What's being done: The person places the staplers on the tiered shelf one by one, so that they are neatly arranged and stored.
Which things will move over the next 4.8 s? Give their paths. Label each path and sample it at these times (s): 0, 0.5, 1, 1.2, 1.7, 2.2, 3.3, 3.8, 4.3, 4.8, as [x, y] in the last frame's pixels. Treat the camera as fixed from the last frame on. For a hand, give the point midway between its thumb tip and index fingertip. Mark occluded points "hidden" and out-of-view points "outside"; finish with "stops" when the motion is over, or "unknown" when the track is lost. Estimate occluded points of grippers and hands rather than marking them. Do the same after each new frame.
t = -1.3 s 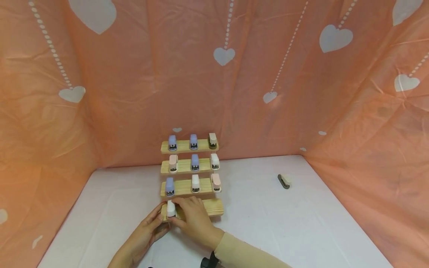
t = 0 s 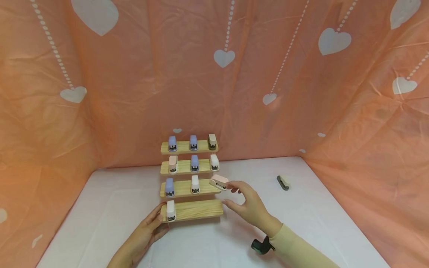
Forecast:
right hand: [222, 193] [222, 184] [216, 184] [213, 184] [215, 183] [254, 171] [277, 176] [278, 178] [279, 178] [274, 179]

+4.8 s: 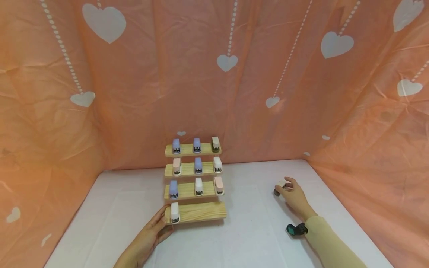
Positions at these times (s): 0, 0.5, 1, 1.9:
cream and olive mini stapler: [280, 188] [257, 189] [240, 201] [208, 212]
right hand: [278, 182] [254, 185] [237, 201] [204, 213]

